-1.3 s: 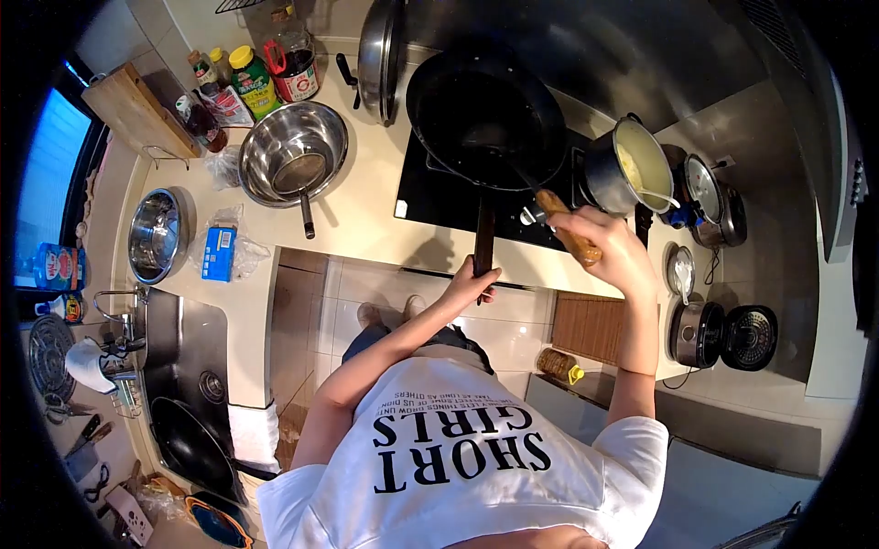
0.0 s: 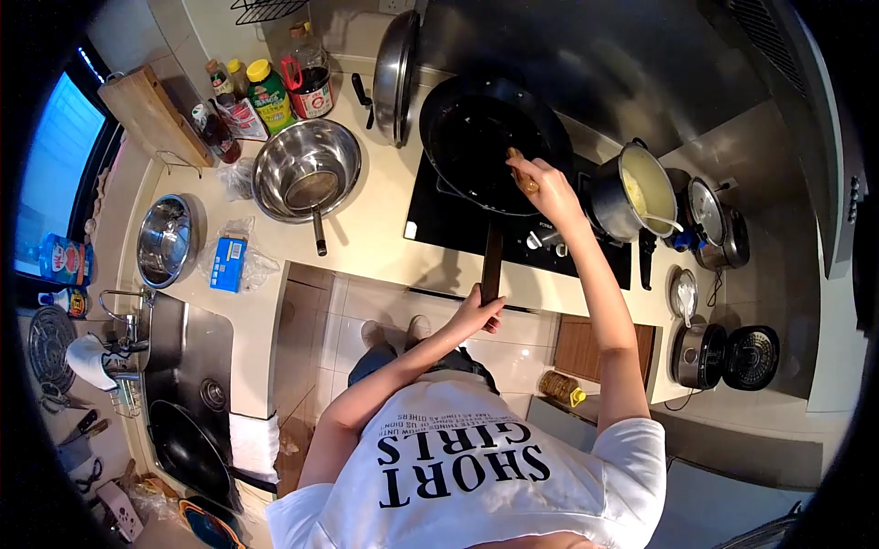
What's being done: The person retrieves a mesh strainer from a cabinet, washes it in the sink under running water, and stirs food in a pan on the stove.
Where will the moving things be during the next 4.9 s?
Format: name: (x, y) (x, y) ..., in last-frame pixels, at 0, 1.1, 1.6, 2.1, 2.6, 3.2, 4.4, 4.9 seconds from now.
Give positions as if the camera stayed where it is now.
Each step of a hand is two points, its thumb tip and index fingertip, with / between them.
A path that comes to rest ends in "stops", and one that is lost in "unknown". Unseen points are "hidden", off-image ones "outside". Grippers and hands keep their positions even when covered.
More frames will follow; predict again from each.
metal spatula with wooden handle: (512, 155) (519, 138) (516, 179) (528, 208) (550, 213) (568, 220) (524, 176) (549, 157)
right hand: (525, 181)/(515, 161) (526, 163)/(521, 145) (522, 204)/(520, 190) (537, 239)/(536, 225) (570, 241)/(567, 228) (596, 255)/(590, 237) (535, 209)/(525, 188) (560, 189)/(557, 169)

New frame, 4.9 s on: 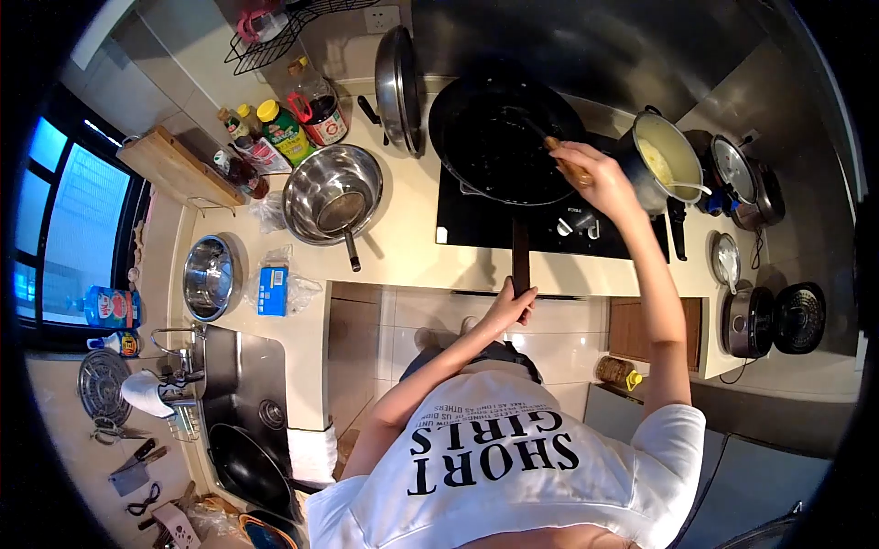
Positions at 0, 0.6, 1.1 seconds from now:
metal spatula with wooden handle: (549, 143) (561, 221) (537, 192)
right hand: (567, 173)/(559, 153) (597, 259)/(577, 235) (559, 225)/(542, 202)

